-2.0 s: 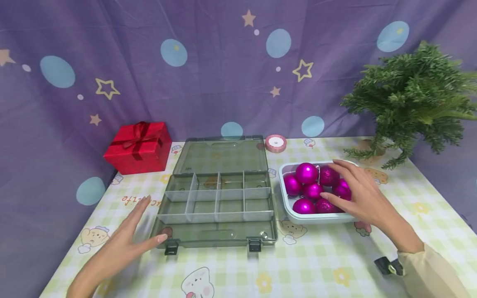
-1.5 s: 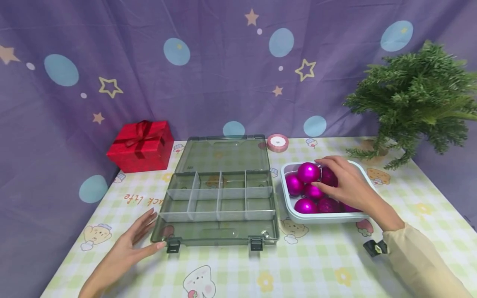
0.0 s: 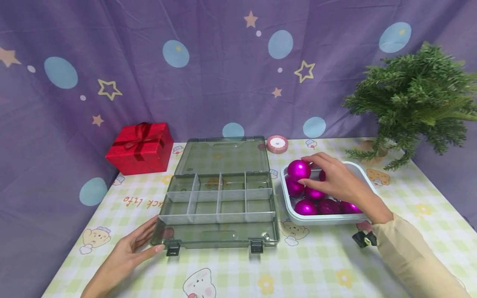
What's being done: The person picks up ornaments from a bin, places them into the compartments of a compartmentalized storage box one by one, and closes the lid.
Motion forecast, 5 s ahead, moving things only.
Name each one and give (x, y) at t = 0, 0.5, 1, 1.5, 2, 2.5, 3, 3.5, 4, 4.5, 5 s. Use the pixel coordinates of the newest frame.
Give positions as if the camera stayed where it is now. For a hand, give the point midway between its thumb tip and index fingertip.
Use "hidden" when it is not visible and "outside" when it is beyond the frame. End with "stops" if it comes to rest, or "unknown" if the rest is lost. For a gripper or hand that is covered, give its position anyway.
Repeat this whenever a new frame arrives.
shiny magenta ball ornament: (299, 171) (282, 168) (269, 172) (262, 174) (262, 174) (260, 185) stops
right hand: (295, 172) (278, 170) (264, 173) (257, 173) (256, 173) (262, 170) (287, 168) (317, 169) (329, 174) (326, 177) (324, 176)

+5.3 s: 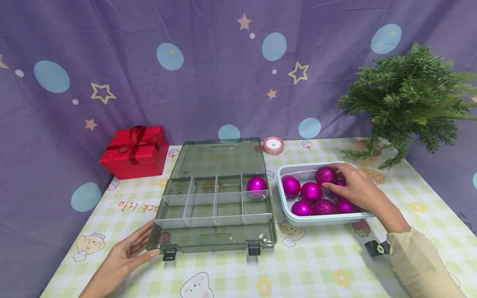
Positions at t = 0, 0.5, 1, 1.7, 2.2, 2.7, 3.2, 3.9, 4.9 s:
glittery magenta ball ornament: (325, 176) (322, 174) (311, 170) (292, 167) (277, 166) (262, 167) (246, 172) (234, 176) (232, 188)
right hand: (320, 176) (317, 174) (306, 170) (287, 167) (271, 166) (255, 166) (239, 173) (227, 176) (249, 172)

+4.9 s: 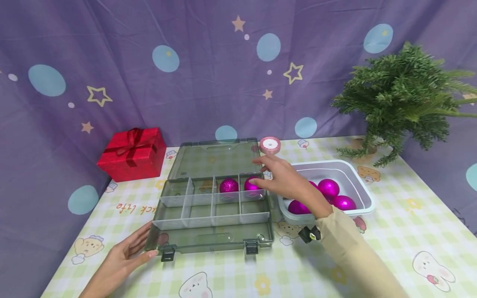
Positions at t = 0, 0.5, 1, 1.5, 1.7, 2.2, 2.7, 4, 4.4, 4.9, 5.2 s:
shiny magenta ball ornament: (286, 186) (286, 186) (286, 186) (286, 186) (287, 185) (287, 185) (289, 184) (281, 171) (271, 169) (257, 168) (247, 169)
right hand: (246, 172) (270, 173) (286, 175) (284, 182) (282, 183) (280, 184) (281, 182) (275, 171) (264, 166) (250, 168) (241, 168)

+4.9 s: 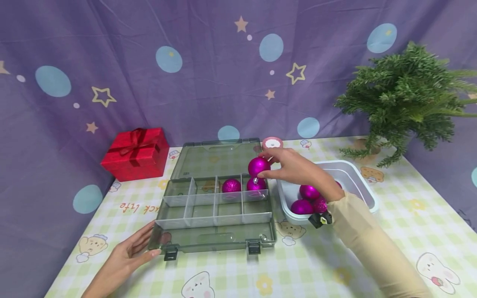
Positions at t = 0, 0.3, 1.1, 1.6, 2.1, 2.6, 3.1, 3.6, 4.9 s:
shiny magenta ball ornament: (259, 168) (249, 169) (227, 172) (215, 174) (209, 176) (204, 190) stops
right hand: (253, 168) (244, 168) (221, 171) (208, 173) (202, 174) (206, 171) (224, 167) (251, 168) (302, 180)

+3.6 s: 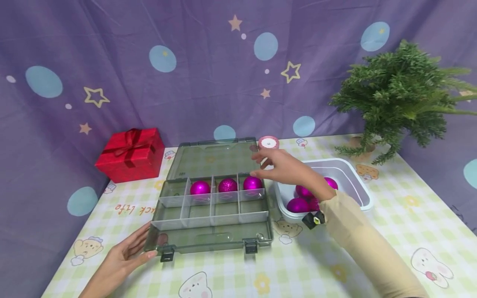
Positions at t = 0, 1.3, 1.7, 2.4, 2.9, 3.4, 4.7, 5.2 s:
shiny magenta ball ornament: (304, 190) (304, 190) (303, 188) (300, 188) (300, 182) (297, 174) (264, 163) (248, 163)
right hand: (246, 168) (298, 179) (296, 186) (292, 189) (294, 181) (293, 172) (261, 161) (245, 161)

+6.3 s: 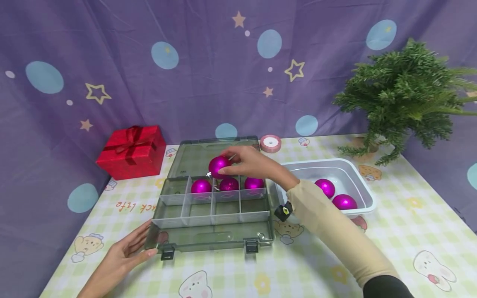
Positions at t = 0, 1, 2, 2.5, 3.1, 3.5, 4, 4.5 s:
shiny magenta ball ornament: (219, 167) (196, 170) (180, 175) (178, 177) (176, 190) stops
right hand: (214, 165) (190, 167) (174, 173) (172, 173) (179, 170) (195, 167) (228, 169) (262, 168)

